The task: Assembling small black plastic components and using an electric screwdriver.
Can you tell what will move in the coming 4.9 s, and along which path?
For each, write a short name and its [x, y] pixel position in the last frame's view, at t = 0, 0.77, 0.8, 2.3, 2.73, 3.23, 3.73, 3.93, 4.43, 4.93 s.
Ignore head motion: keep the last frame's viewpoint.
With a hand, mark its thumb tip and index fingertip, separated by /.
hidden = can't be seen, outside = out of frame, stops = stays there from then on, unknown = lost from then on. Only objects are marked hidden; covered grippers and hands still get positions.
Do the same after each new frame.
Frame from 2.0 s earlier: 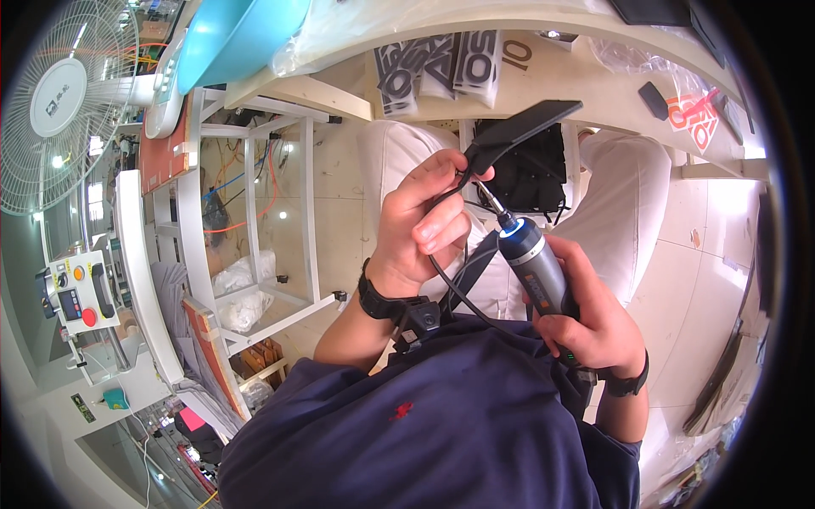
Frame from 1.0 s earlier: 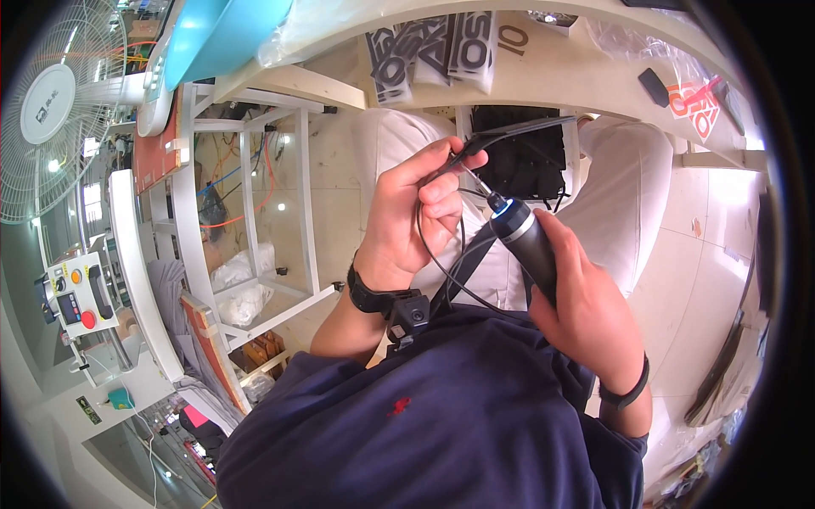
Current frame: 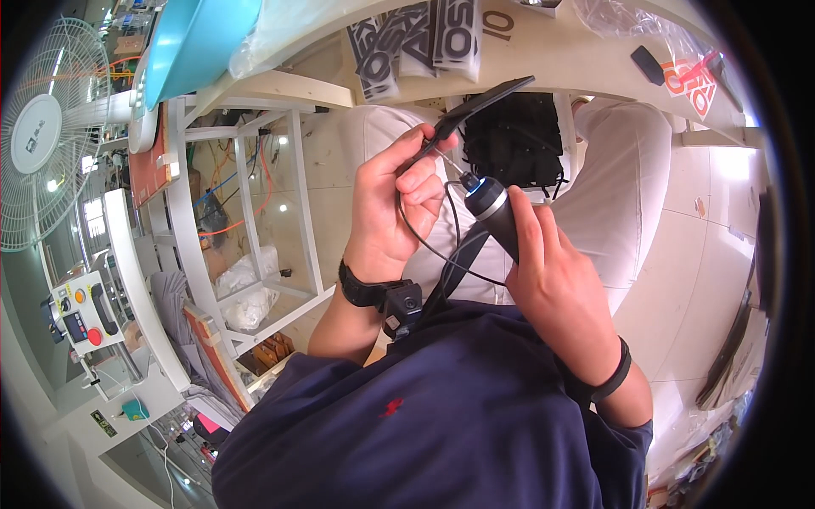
electric screwdriver: [502, 223] [492, 221] [492, 220] [658, 204] outside outside stops
left hand: [405, 131]/[420, 127] [402, 137]/[415, 135] [403, 138]/[416, 135] [533, 143]/[537, 147] outside outside outside outside outside outside
right hand: [534, 262]/[518, 189] [521, 253]/[510, 186] [522, 253]/[511, 186] [642, 269]/[673, 177] unknown

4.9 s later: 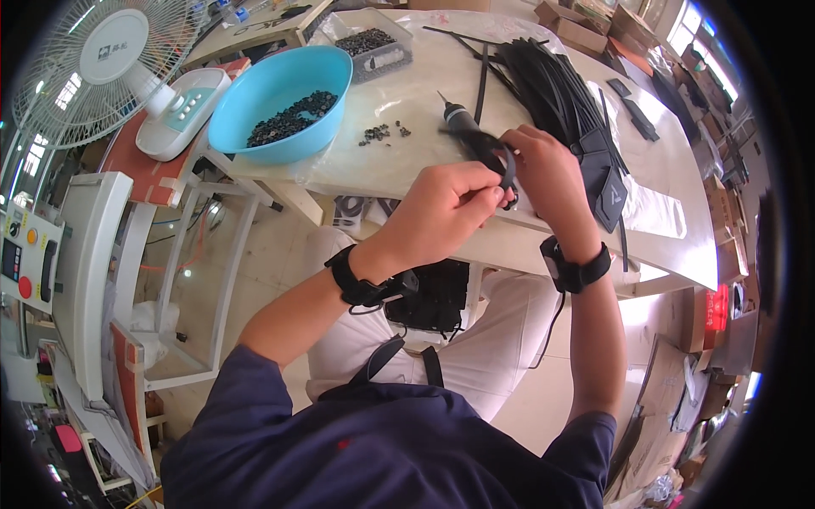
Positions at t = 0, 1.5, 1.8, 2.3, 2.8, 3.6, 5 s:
black luggage tag: hidden [532, 281] [532, 280] [502, 293] [488, 304] [488, 305] [503, 305]
thin black strap: [507, 162] [461, 225] [456, 283] [467, 315] [443, 333] [445, 330] [456, 327]
left hand: [493, 193]/[501, 202] [462, 215]/[477, 235] [447, 291]/[445, 318] [450, 331]/[438, 351] [433, 341]/[417, 345] [437, 339]/[422, 351] [450, 333]/[446, 339]
right hand: [508, 148]/[508, 141] [548, 288]/[549, 278] [550, 286]/[553, 275] [511, 298]/[502, 277] [497, 308]/[494, 284] [488, 312]/[502, 302] [469, 321]/[510, 303]

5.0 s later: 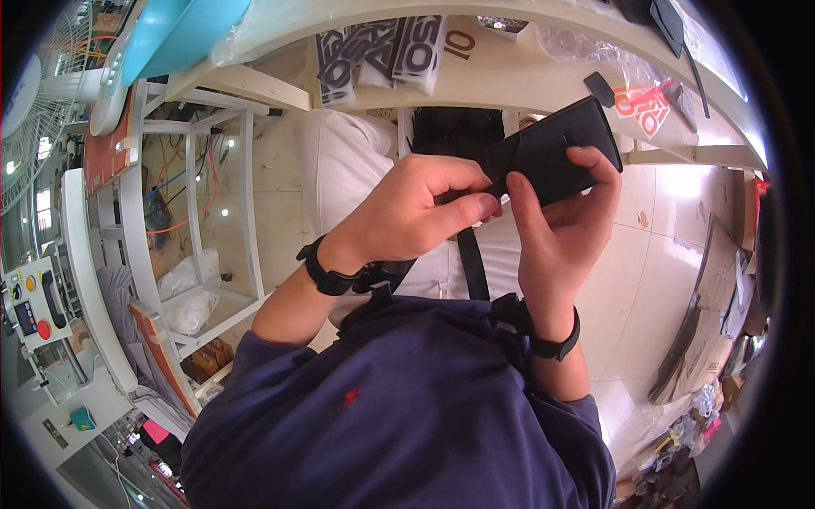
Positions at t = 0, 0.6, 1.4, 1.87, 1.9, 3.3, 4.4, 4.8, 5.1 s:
black luggage tag: [555, 153] [557, 153] [551, 147] [560, 158] [561, 159] [583, 313] [559, 385] [567, 364] [534, 194]
thin black strap: [490, 192] [491, 191] [492, 205] [485, 213] [486, 213] [502, 269] hidden hidden [488, 251]
left hand: [482, 203]/[480, 213] [483, 203]/[487, 211] [476, 187]/[493, 179] [469, 196]/[489, 183] [469, 197]/[488, 185] [474, 247]/[493, 239] [475, 294]/[472, 292] [473, 293]/[481, 282] [461, 250]/[495, 198]
right hand: [508, 181]/[565, 151] [511, 181]/[567, 150] [532, 175]/[567, 139] [519, 187]/[572, 155] [518, 189]/[573, 156] [504, 311]/[541, 302] [489, 315]/[511, 315] [486, 312]/[510, 297] [500, 260]/[537, 224]

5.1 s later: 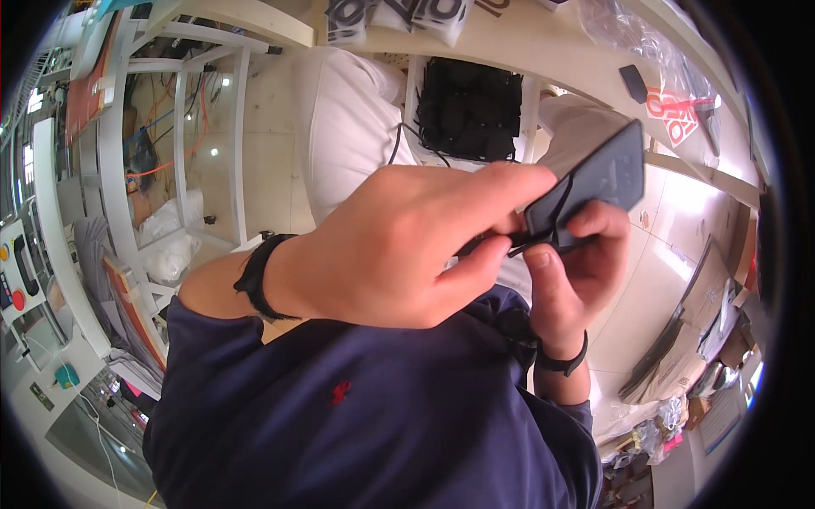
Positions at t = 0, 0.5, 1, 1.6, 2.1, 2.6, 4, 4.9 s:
black luggage tag: [586, 185] [564, 170] [565, 169] [564, 168] [573, 144] [522, 95] [375, 69] [393, 61]
thin black strap: [520, 241] [512, 218] [508, 212] [508, 205] [510, 181] [483, 149] hidden [434, 108]
small metal screw: hidden hidden hidden hidden hidden hidden outside [455, 98]
left hand: [487, 233]/[545, 180] [483, 214]/[504, 129] [476, 211]/[507, 137] [483, 213]/[512, 140] [484, 196]/[514, 126] [463, 168]/[460, 99] [364, 99]/[384, 75] [425, 128]/[430, 83]
right hand: [528, 251]/[577, 218] [526, 220]/[551, 186] [514, 218]/[544, 184] [518, 210]/[545, 184] [515, 193]/[547, 163] [504, 150]/[587, 66] outside [464, 115]/[463, 84]

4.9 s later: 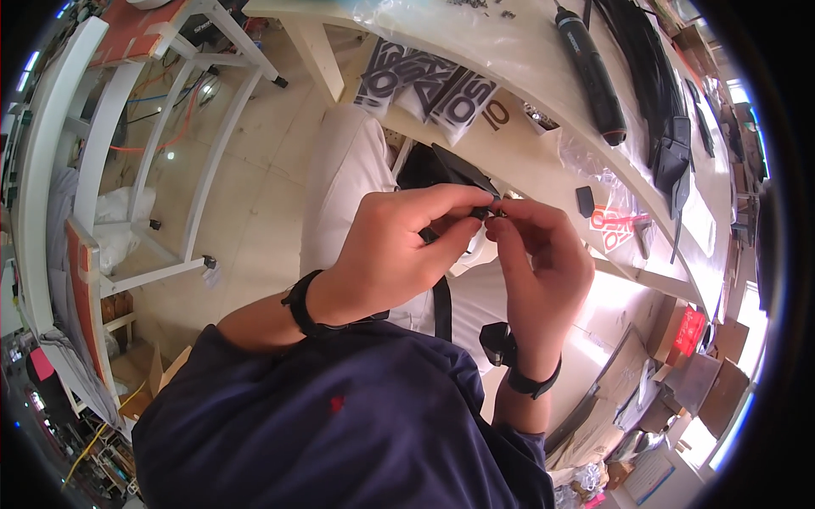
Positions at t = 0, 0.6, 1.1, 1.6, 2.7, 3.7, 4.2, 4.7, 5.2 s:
electric screwdriver: [591, 74] [591, 74] [591, 74] [591, 74] [591, 74] [587, 59] [610, 223] [495, 298] [491, 294]
black luggage tag: [463, 172] [465, 174] [454, 169] [455, 167] [441, 169] [404, 227] [408, 236] [449, 232] [443, 229]
thin black strap: [479, 214] [488, 228] hidden hidden hidden [432, 157] [419, 148] [475, 163] [463, 161]
left hand: [469, 225]/[482, 197] [472, 237]/[491, 209] [468, 233]/[488, 204] [468, 229]/[491, 199] [468, 212]/[485, 185] [421, 187]/[428, 187] [410, 203]/[426, 191] [452, 213]/[466, 187] [441, 213]/[457, 187]
right hand: [497, 224]/[504, 206] [495, 236]/[508, 226] [490, 233]/[500, 221] [492, 222]/[497, 222] [489, 212]/[497, 206] [581, 74]/[607, 84] [611, 254]/[604, 220] [495, 342]/[505, 302] [492, 335]/[504, 297]

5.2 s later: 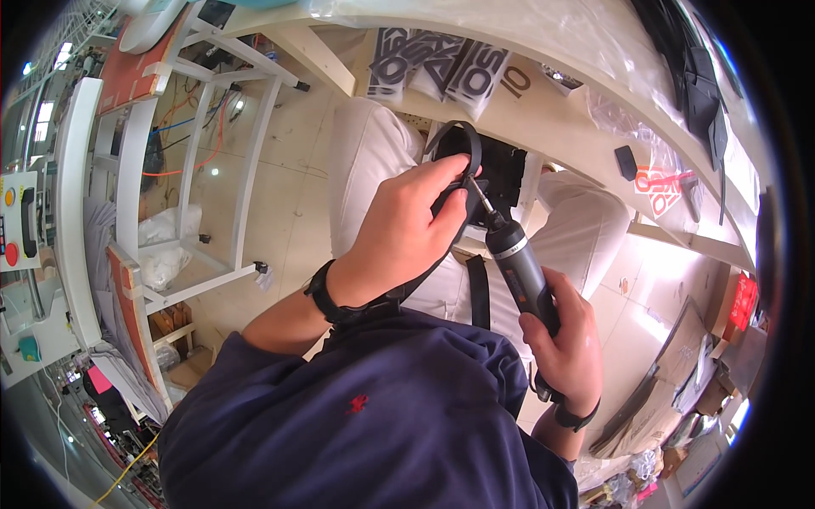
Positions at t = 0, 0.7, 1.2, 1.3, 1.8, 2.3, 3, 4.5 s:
electric screwdriver: [522, 275] [518, 272] [510, 264] [509, 261] [503, 255] [500, 254] stops
black luggage tag: [458, 209] [452, 208] [442, 220] [441, 218] [425, 224] [422, 226] stops
thin black strap: [469, 132] [486, 132] [486, 137] [486, 138] [477, 144] [481, 146] [484, 148] [487, 156]
left hand: [454, 192]/[467, 162] [450, 192]/[463, 167] [444, 190]/[459, 167] [444, 190]/[458, 166] [429, 188]/[445, 169] [426, 189]/[440, 170] stops
right hand: [525, 321]/[536, 278] [522, 310]/[538, 268] [516, 304]/[533, 263] [514, 303]/[532, 262] [513, 292]/[531, 274] [512, 293]/[526, 270] [510, 294]/[522, 259] [509, 290]/[523, 275]

